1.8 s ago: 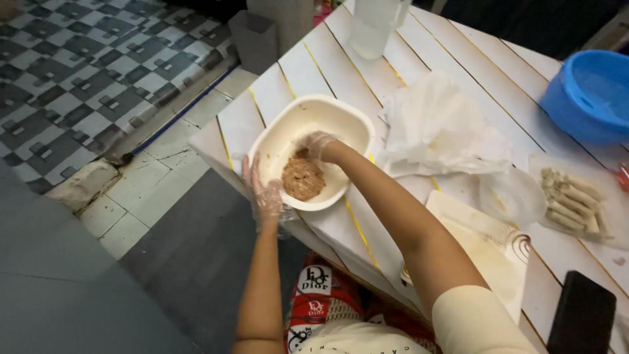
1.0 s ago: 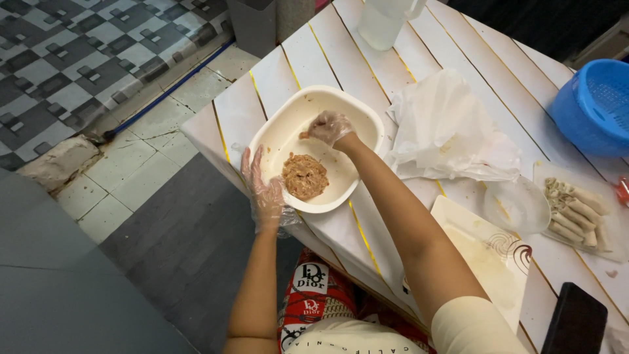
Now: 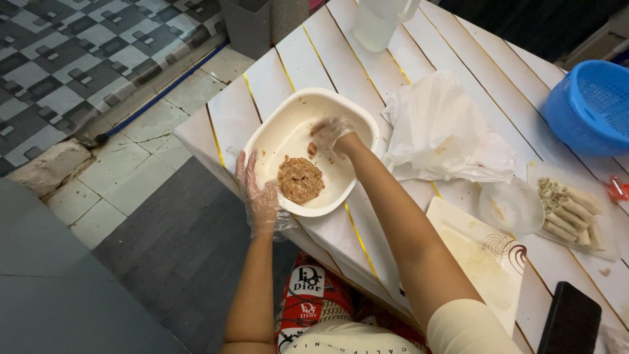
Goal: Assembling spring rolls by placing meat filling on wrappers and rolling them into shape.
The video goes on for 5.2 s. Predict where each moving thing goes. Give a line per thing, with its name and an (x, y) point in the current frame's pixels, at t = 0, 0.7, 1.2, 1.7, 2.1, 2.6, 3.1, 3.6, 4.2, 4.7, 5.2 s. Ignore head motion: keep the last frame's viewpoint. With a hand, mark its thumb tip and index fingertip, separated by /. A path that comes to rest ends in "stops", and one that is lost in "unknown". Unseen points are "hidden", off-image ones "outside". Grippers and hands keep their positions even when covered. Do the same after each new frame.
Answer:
small portion of minced meat filling: (318, 129) (416, 109) (602, 310) (532, 288) (464, 283) (465, 287) stops
left hand: (270, 189)/(256, 153) (284, 172)/(263, 160) (449, 238)/(452, 223) (457, 226)/(462, 212) (455, 285)/(454, 276) (454, 289)/(453, 289) (459, 287)/(457, 286) (455, 289)/(456, 282) (447, 286)/(448, 286) stops
right hand: (318, 140)/(312, 134) (412, 122)/(410, 111) (618, 321)/(613, 308) (522, 294)/(531, 282) (459, 289)/(461, 282) (466, 295)/(467, 286) (460, 294)/(462, 286) (459, 291)/(462, 284) (467, 293)/(468, 286) (465, 294)/(467, 286) (476, 296)/(476, 287)

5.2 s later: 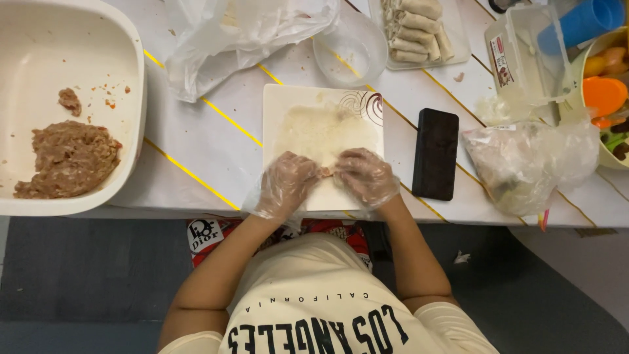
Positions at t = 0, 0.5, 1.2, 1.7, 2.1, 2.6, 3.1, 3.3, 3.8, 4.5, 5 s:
left hand: (317, 176)/(313, 179) (322, 177)/(318, 177) (318, 174)/(316, 175) (321, 177)/(318, 174) (324, 174)/(325, 173) (317, 173)/(313, 168) (319, 170)/(314, 171) (324, 171)/(318, 170) (319, 169)/(316, 167) (311, 172)/(309, 172) (253, 152)/(250, 139)
right hand: (338, 174)/(333, 165) (332, 175)/(330, 165) (334, 176)/(330, 168) (334, 175)/(332, 163) (334, 173)/(334, 158) (324, 179)/(323, 171) (331, 175)/(329, 168) (329, 174)/(332, 161) (330, 172)/(332, 166) (334, 174)/(334, 163) (279, 180)/(282, 166)

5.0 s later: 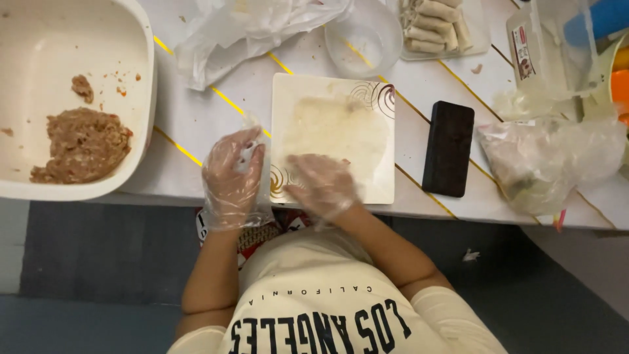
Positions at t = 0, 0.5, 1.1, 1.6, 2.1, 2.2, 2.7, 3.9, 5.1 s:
thin pale spring roll wrapper: (332, 138) (336, 139) (339, 139) (344, 136) (338, 132) (342, 128) (330, 134) (344, 135) (337, 136)
left hand: (262, 145)/(259, 132) (282, 158)/(285, 151) (311, 170)/(324, 162) (311, 168)/(320, 168) (315, 158)/(323, 152) (314, 159)/(320, 152) (311, 170)/(321, 162) (307, 171)/(313, 171) (338, 118)/(338, 110)
right hand: (287, 173)/(290, 159) (307, 160)/(309, 148) (338, 163)/(337, 153) (353, 88)/(359, 69) (335, 133)/(326, 110) (329, 159)/(308, 135) (332, 148)/(301, 104) (402, 131)/(394, 118) (352, 168)/(366, 132)

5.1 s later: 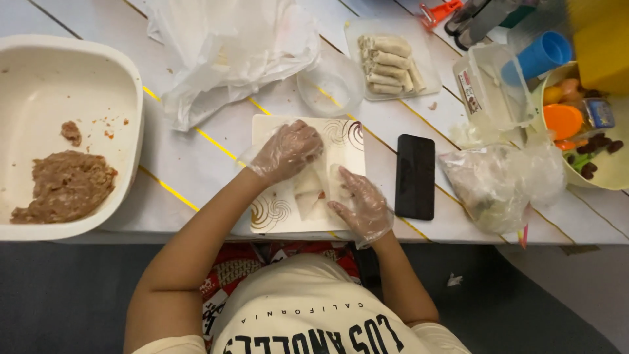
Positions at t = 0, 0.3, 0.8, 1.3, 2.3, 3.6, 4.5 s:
left hand: (315, 157)/(315, 150) (300, 165)/(301, 159) (309, 161)/(316, 162) (301, 165)/(318, 150) (293, 196)/(298, 196) (292, 200)/(299, 196) (293, 202)/(295, 203)
right hand: (329, 202)/(340, 169) (323, 201)/(316, 180) (318, 207)/(312, 186) (318, 208)/(312, 187) (322, 176)/(308, 155) (337, 193)/(311, 165) (318, 199)/(303, 169)

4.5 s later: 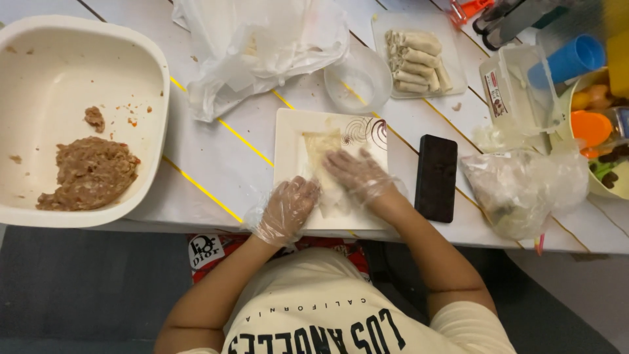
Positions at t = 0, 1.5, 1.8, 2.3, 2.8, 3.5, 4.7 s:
thin pale spring roll wrapper: (327, 172) (325, 168) (323, 168) (323, 165) (321, 162) (322, 160) (322, 154)
left hand: (313, 196)/(314, 197) (321, 193)/(319, 191) (324, 207)/(326, 197) (317, 187)/(309, 189) (322, 191)/(318, 187) (319, 186)/(314, 190) (315, 174)/(310, 178)
right hand: (336, 194)/(322, 163) (340, 206)/(336, 189) (345, 194)/(340, 191) (338, 188)/(341, 183) (337, 181)/(342, 178) (331, 188)/(329, 184) (335, 178)/(332, 177)

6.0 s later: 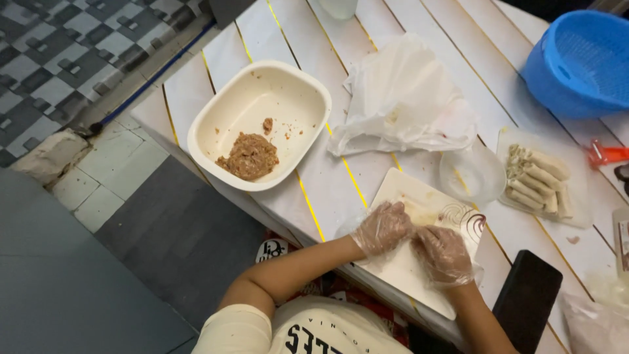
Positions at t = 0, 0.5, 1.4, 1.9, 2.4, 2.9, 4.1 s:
thin pale spring roll wrapper: (419, 218) (420, 221) (420, 225) (432, 233) (422, 226) (417, 226) (418, 218)
left hand: (410, 235)/(401, 234) (412, 231)/(404, 230) (408, 240)/(406, 238) (422, 240)/(415, 247) (418, 243)/(410, 233) (408, 227)/(406, 228) (414, 230)/(408, 226)
right hand: (418, 243)/(418, 232) (418, 240)/(418, 229) (422, 242)/(424, 239) (428, 255)/(430, 240) (438, 241)/(429, 231) (433, 251)/(419, 239) (421, 235)/(423, 229)

